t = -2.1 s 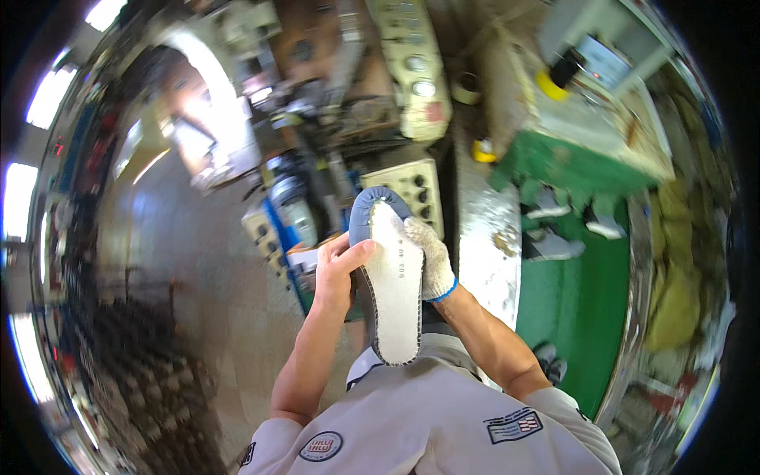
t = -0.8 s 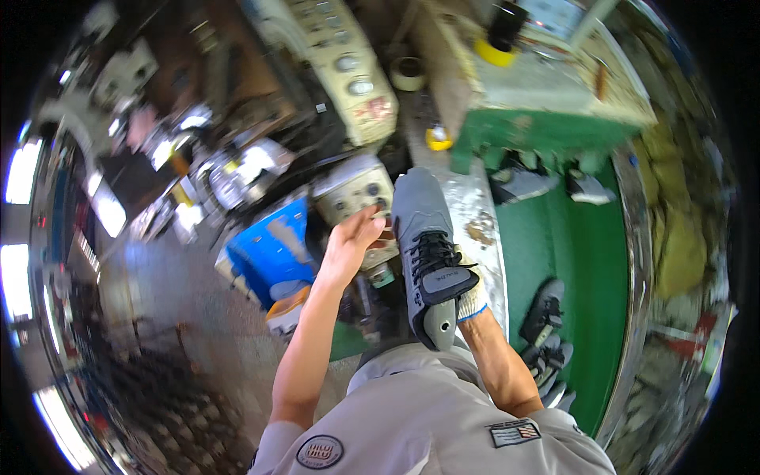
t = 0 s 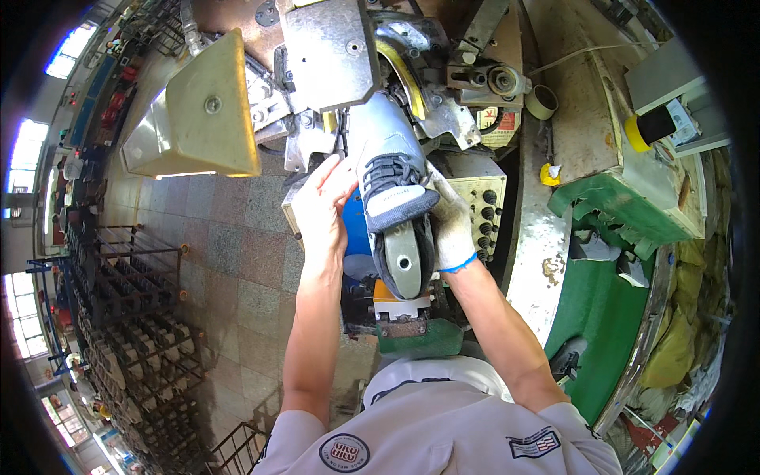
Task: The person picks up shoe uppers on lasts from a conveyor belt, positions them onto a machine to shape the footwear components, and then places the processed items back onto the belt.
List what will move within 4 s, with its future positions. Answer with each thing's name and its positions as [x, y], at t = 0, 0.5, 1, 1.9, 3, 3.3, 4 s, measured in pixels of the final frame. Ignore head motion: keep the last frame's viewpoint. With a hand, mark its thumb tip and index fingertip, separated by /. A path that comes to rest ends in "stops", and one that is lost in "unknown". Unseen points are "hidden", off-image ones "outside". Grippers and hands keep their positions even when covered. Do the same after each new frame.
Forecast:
gray shoe upper on last: [359, 268] hidden hidden [373, 285] [558, 345] [560, 365] [560, 365]
gray shoe upper on last: [392, 190] [387, 187] [386, 191] [407, 178] [342, 182] [330, 188] hidden
gray shoe upper on last: [594, 247] [594, 247] [594, 247] [594, 247] [594, 247] [593, 270] [537, 282]
left hand: [342, 182]/[336, 159] [349, 182]/[384, 182] [349, 181]/[379, 188] [400, 286]/[387, 288] [375, 213]/[335, 205] [337, 237]/[323, 227] [491, 225]/[493, 219]
right hand: [427, 180]/[416, 162] [419, 175]/[407, 166] [413, 173]/[402, 177] [524, 266]/[514, 251] [586, 308]/[575, 315] [584, 266]/[579, 274] [535, 268]/[517, 257]

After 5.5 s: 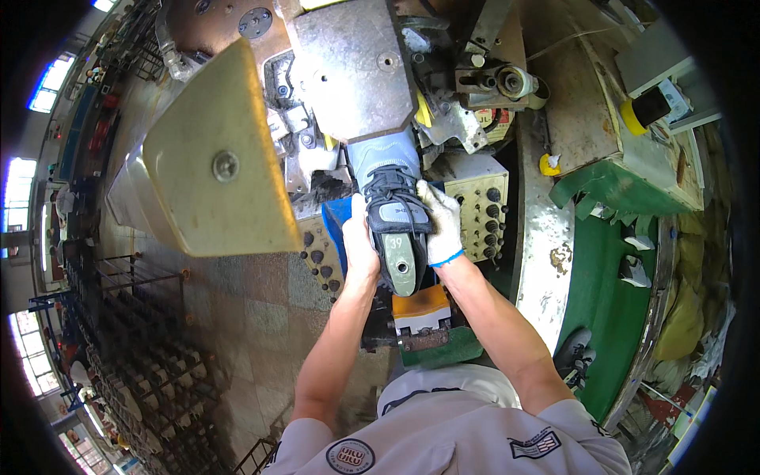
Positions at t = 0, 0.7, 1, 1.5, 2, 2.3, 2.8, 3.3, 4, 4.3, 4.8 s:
gray shoe upper on last: hidden [374, 278] [389, 288] [354, 349] [580, 318] [590, 323] stops
gray shoe upper on last: [393, 204] [398, 219] [398, 219] [398, 219] [398, 219] [330, 210] hidden hidden hidden hidden hidden
gray shoe upper on last: [635, 272] [635, 272] [635, 272] [635, 272] [635, 272] [635, 272] [628, 282] [596, 291] [422, 218] [392, 201] [393, 203]
left hand: [351, 198]/[384, 203] [376, 289]/[364, 289] [416, 284]/[405, 292] [350, 381]/[340, 349] [407, 243]/[357, 224] [333, 232]/[308, 232] [295, 323]/[288, 316] [546, 245]/[538, 229] [360, 193]/[349, 175] [343, 189]/[337, 175] [353, 196]/[387, 201]
right hand: [422, 186]/[409, 184] [535, 237]/[515, 219] [548, 264]/[535, 243] [536, 313]/[493, 265] [596, 285]/[583, 279] [603, 293]/[601, 304] [626, 277]/[622, 282] [579, 289]/[571, 270] [446, 199]/[438, 173] [413, 186]/[409, 169] [422, 182]/[410, 178]

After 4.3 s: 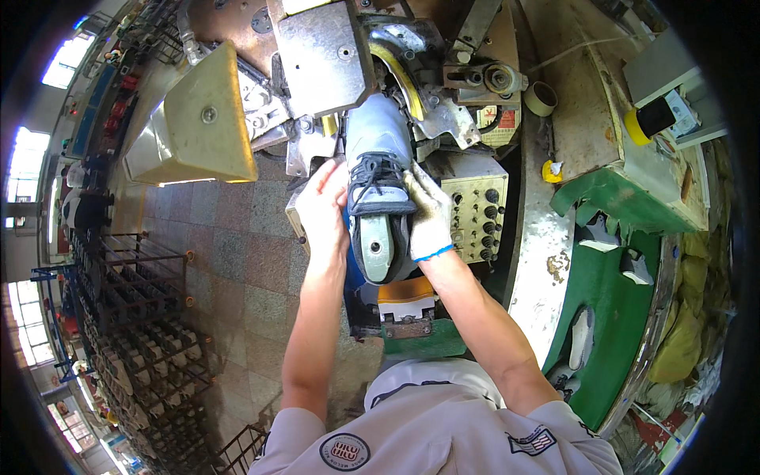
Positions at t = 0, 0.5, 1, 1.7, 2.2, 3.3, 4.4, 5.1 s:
gray shoe upper on last: hidden hidden hidden [377, 278] [408, 325] [575, 360] stops
gray shoe upper on last: [598, 234] [598, 234] [598, 234] [598, 234] [598, 234] [602, 255] [393, 189] [388, 191]
left hand: [341, 174]/[337, 161] [350, 182]/[383, 189] [352, 192]/[380, 197] [390, 283]/[374, 269] [395, 346]/[391, 298] [324, 276]/[305, 255] [352, 184]/[333, 167] [359, 183]/[383, 186]
right hand: [407, 176]/[406, 161] [417, 173]/[406, 169] [425, 174]/[412, 178] [529, 248]/[518, 237] [472, 304]/[458, 244] [593, 248]/[592, 255] [423, 175]/[413, 158] [417, 174]/[406, 186]

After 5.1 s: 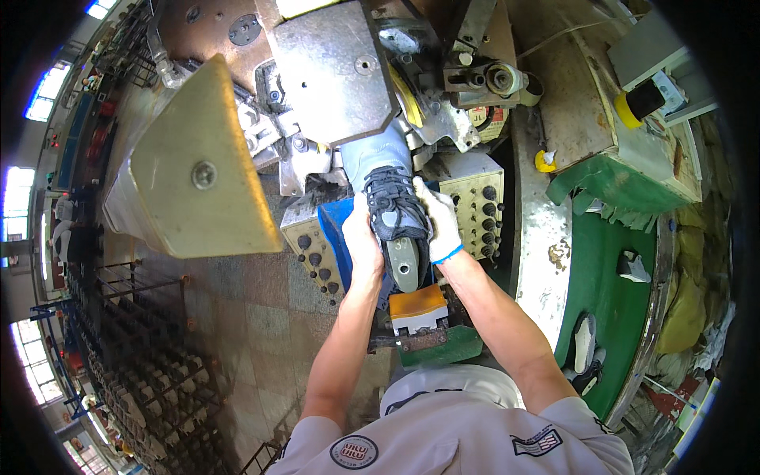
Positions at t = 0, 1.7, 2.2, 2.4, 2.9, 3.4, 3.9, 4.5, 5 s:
gray shoe upper on last: hidden [571, 298] [582, 314] [582, 314] [582, 314] [582, 314] [582, 314] [582, 314] hidden
gray shoe upper on last: [389, 204] [383, 226] [346, 220] [334, 218] [355, 251] [378, 285] hidden hidden [376, 278]
gray shoe upper on last: [633, 266] [633, 266] [631, 280] [632, 279] [563, 267] [416, 215] [386, 199] [387, 207] [383, 210]
left hand: [356, 197]/[380, 197] [380, 244]/[346, 227] [353, 229]/[325, 231] [331, 268]/[309, 268] [513, 231]/[510, 215] [355, 200]/[345, 185] [345, 194]/[373, 191] [356, 215]/[370, 219] [388, 274]/[359, 272]
right hand: [415, 182]/[405, 196] [596, 270]/[583, 266] [627, 272]/[620, 281] [626, 278]/[621, 277] [556, 262]/[541, 254] [441, 199]/[427, 182] [413, 179]/[400, 183] [429, 183]/[415, 187] [539, 251]/[525, 237]

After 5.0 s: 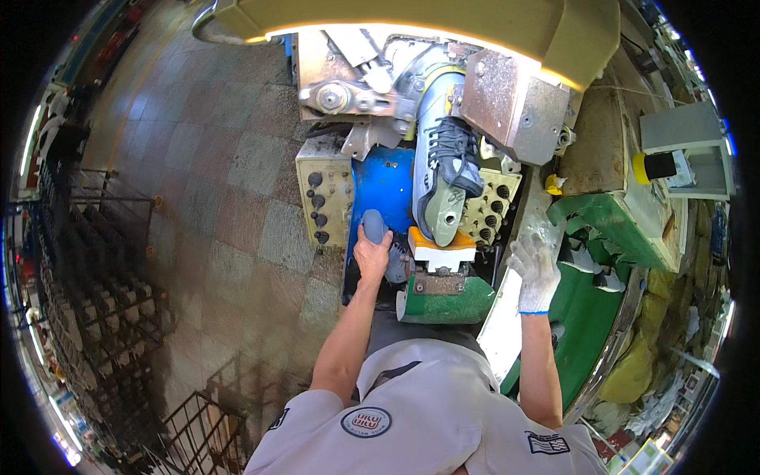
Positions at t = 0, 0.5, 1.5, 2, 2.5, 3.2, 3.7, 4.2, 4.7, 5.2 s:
gray shoe upper on last: [374, 237] [447, 267] hidden hidden hidden hidden hidden hidden hidden hidden
gray shoe upper on last: [446, 160] [446, 160] [403, 155] [430, 240] hidden hidden [372, 231] [374, 260] [550, 351] [536, 352]
gray shoe upper on last: [579, 256] [579, 256] [585, 261] [504, 228] [459, 153] [446, 154] [446, 169] [446, 169] [424, 161] [408, 209]
gray shoe upper on last: [608, 280] [608, 280] [608, 280] [608, 280] [608, 280] [608, 280] [608, 280] [608, 280] [608, 280] [602, 305]
left hand: [391, 235]/[360, 225] [478, 264]/[463, 183] [386, 188]/[369, 163] [464, 183]/[462, 175] [404, 121]/[395, 106] [398, 142]/[418, 155] [394, 232]/[361, 227] [400, 276]/[376, 215] [424, 159]/[370, 125] [425, 151]/[408, 135]
right hand: [547, 250]/[535, 236] [490, 249]/[471, 202] [580, 269]/[576, 259] [512, 222]/[497, 209] [475, 145]/[461, 135] [462, 142]/[451, 143] [543, 251]/[530, 239] [519, 269]/[513, 215] [580, 330]/[571, 331] [597, 298]/[590, 310]

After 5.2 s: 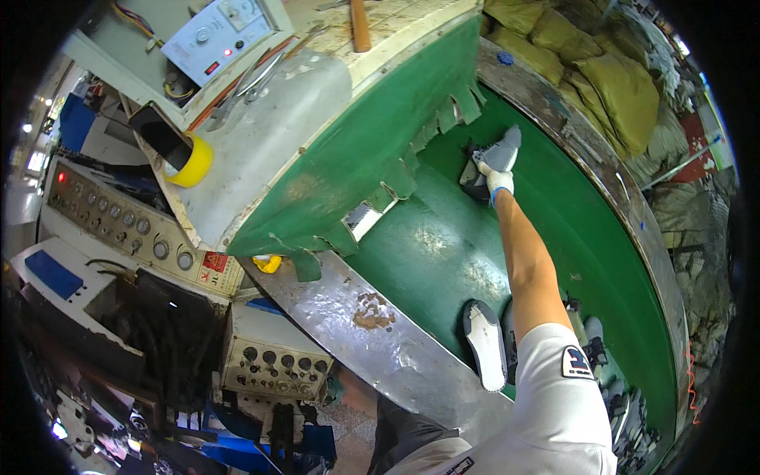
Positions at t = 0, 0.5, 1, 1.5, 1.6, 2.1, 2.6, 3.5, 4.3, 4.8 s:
gray shoe upper on last: [228, 473] outside outside outside outside [270, 459] [280, 444] [285, 472] [530, 323] [530, 323]
gray shoe upper on last: [490, 163] [354, 378] [228, 455] [212, 430] [212, 429] [223, 417] [235, 395] hidden [189, 473] hidden
gray shoe upper on last: [368, 217] [368, 217] [368, 217] [368, 217] [368, 217] [368, 217] [368, 217] [368, 217] [359, 263] [247, 461]
left hand: [188, 469]/[181, 473] [225, 470]/[220, 462] [197, 467]/[194, 460] [190, 455]/[195, 444] [188, 455]/[195, 445] [194, 449]/[205, 444] [304, 452]/[285, 453] outside outside/[192, 472] [214, 468]/[213, 454]
right hand: [479, 163]/[498, 171] [360, 361]/[334, 365] [205, 456]/[201, 445] [182, 440]/[182, 430] [184, 439]/[184, 431] [187, 431]/[196, 436] [268, 407]/[266, 393] [241, 467]/[241, 429] [381, 259]/[372, 252] [259, 430]/[251, 431]

